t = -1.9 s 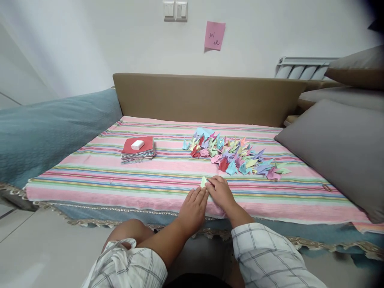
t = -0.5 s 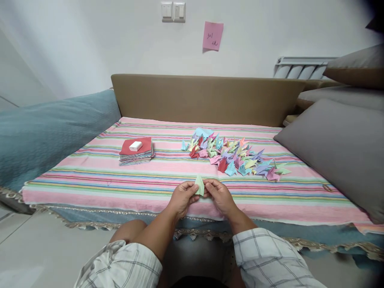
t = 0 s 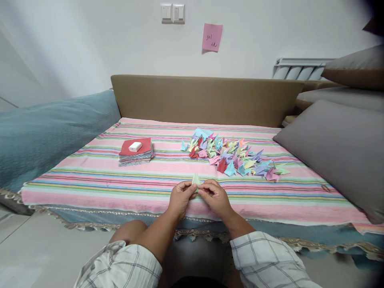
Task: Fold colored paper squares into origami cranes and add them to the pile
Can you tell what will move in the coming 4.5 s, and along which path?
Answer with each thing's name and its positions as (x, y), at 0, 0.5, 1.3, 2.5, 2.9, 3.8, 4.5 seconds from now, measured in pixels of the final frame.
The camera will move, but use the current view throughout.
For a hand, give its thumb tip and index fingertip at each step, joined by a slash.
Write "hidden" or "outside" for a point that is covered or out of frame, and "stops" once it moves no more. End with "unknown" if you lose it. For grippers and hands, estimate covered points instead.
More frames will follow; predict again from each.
light green origami crane: (196, 182) (199, 183) (199, 190) (199, 194) (199, 194) (197, 190) (196, 188)
left hand: (198, 185)/(195, 184) (199, 187)/(196, 178) (201, 192)/(199, 191) (201, 194)/(197, 194) (202, 194)/(200, 193) (202, 191)/(199, 189) (201, 191)/(197, 189)

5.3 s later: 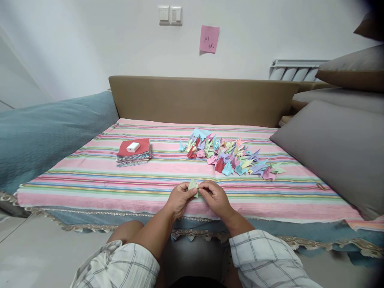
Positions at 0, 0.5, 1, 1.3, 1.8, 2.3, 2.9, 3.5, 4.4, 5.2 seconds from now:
light green origami crane: (193, 188) (193, 188) (193, 188) (193, 188) (193, 188) (192, 187) (193, 187) (192, 187) (190, 186) (197, 181)
right hand: (200, 190)/(198, 189) (200, 190)/(199, 190) (200, 190)/(198, 190) (199, 190)/(198, 189) (200, 190)/(197, 189) (198, 191)/(200, 186) (200, 188)/(198, 188) (199, 189)/(199, 190) (193, 194)/(192, 188) (198, 187)/(199, 190)

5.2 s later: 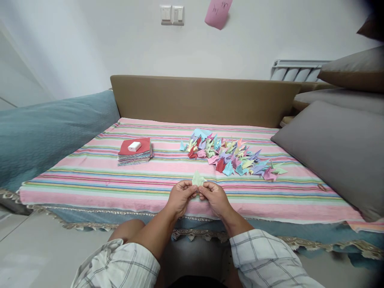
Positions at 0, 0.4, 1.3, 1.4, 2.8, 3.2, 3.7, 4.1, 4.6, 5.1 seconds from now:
right hand: (199, 187)/(200, 190) (198, 189)/(199, 193) (198, 188)/(203, 195) (198, 188)/(202, 194) (208, 181)/(203, 178) (205, 182)/(201, 182) (200, 188)/(197, 182) (202, 185)/(198, 184) (200, 187)/(197, 185) (198, 188)/(197, 186)

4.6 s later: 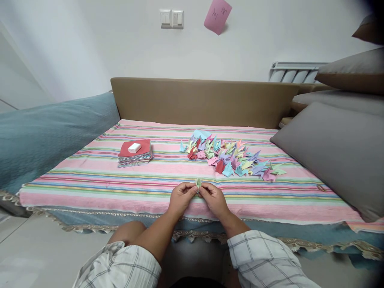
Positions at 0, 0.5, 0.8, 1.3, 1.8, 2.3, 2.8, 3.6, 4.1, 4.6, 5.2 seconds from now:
left hand: (198, 188)/(196, 186) (195, 186)/(194, 189) (196, 186)/(194, 187) (198, 190)/(196, 189) (198, 189)/(196, 190) (196, 187)/(197, 194) (197, 187)/(195, 196) (195, 184)/(196, 197) (190, 180)/(193, 196) (189, 180)/(194, 196) (186, 178)/(186, 184)
right hand: (200, 189)/(197, 187) (198, 189)/(197, 187) (199, 189)/(197, 188) (201, 188)/(201, 188) (200, 187)/(199, 188) (200, 187)/(199, 188) (200, 189)/(197, 192) (200, 185)/(198, 193) (201, 183)/(200, 194) (203, 182)/(201, 192) (210, 179)/(207, 185)

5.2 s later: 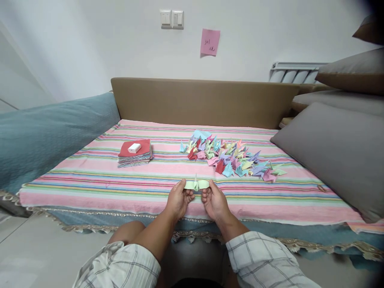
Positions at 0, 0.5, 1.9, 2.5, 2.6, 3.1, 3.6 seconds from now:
light green origami crane: (196, 185) (194, 182) (186, 149) stops
left hand: (186, 178)/(186, 184) (185, 178)/(187, 183) (171, 172)/(177, 178) (176, 171)/(182, 179) (177, 171)/(181, 179) (174, 169)/(173, 166) (141, 161)/(142, 154)
right hand: (210, 179)/(207, 185) (206, 181)/(206, 181) (185, 153)/(184, 157) (183, 153)/(182, 156) (184, 153)/(185, 152) (187, 172)/(186, 172) (187, 173)/(185, 174)

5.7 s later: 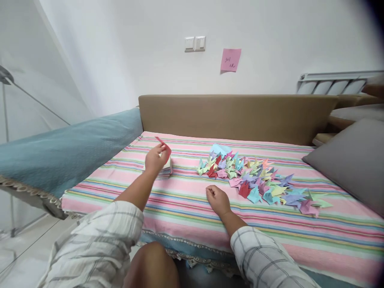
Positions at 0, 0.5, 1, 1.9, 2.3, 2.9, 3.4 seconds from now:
red paper square: (164, 149) (207, 196) (214, 209) (214, 209) (213, 204) (215, 199) (213, 200)
left hand: (166, 152)/(168, 150) (209, 211)/(212, 208) (215, 228)/(219, 221) (199, 217)/(196, 206) (194, 209)/(193, 206) (194, 203)/(191, 206) (194, 202)/(191, 199)
right hand: (208, 190)/(206, 191) (238, 206)/(235, 195) (230, 223)/(222, 207) (234, 218)/(231, 209) (235, 214)/(232, 209) (235, 207)/(236, 211) (233, 206)/(240, 213)

